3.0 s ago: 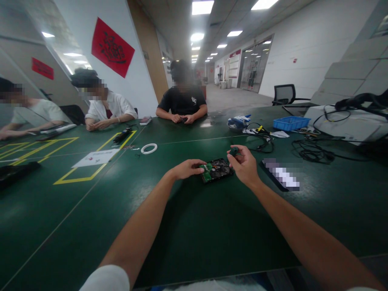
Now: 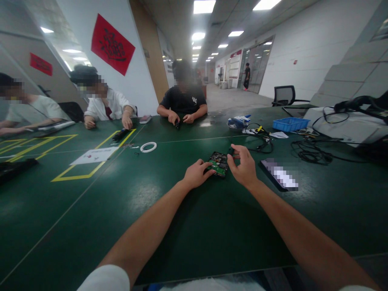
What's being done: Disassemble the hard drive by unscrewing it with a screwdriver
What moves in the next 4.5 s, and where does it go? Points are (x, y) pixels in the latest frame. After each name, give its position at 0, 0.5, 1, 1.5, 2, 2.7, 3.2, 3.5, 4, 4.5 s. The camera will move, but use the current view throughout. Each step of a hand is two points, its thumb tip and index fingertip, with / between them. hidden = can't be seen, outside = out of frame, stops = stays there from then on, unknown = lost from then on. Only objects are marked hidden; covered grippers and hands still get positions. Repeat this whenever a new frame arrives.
left hand: (215, 171)/(212, 163) (215, 171)/(212, 164) (213, 170)/(212, 163) (213, 170)/(212, 164) (219, 176)/(216, 166) (223, 178)/(217, 167) (217, 174)/(215, 166) (216, 173)/(214, 165) (213, 171)/(213, 164) (212, 171)/(213, 164)

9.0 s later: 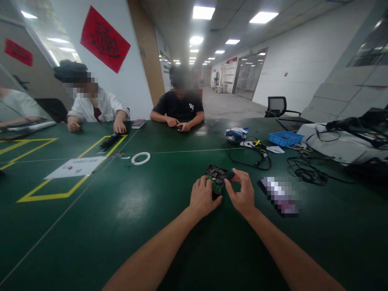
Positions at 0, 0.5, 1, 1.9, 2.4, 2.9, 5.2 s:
black hard drive: (215, 179) (216, 179) (214, 175) (215, 182) (212, 194) (203, 196) (107, 197)
green-handled screwdriver: (230, 175) (227, 178) (225, 176) (228, 182) (238, 179) hidden (234, 191)
green circuit board: (215, 188) (214, 184) (210, 179) (211, 185) (203, 194) (200, 193) (151, 176)
left hand: (220, 196)/(213, 183) (219, 194)/(212, 179) (217, 191)/(212, 176) (217, 199)/(212, 184) (201, 212)/(204, 193) (194, 208)/(193, 190) (113, 166)/(116, 178)
right hand: (229, 181)/(234, 169) (225, 183)/(229, 171) (224, 182)/(229, 170) (225, 188)/(231, 174) (233, 180)/(232, 177) (216, 209)/(207, 179) (228, 192)/(228, 192)

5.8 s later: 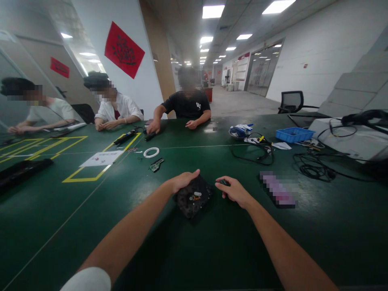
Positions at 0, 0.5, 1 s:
black hard drive: (193, 196) (206, 198) (204, 193)
left hand: (199, 169)/(201, 183) (216, 171)/(209, 177) (199, 208)/(197, 179)
right hand: (217, 184)/(217, 182) (222, 183)/(223, 183) (217, 176)/(215, 172)

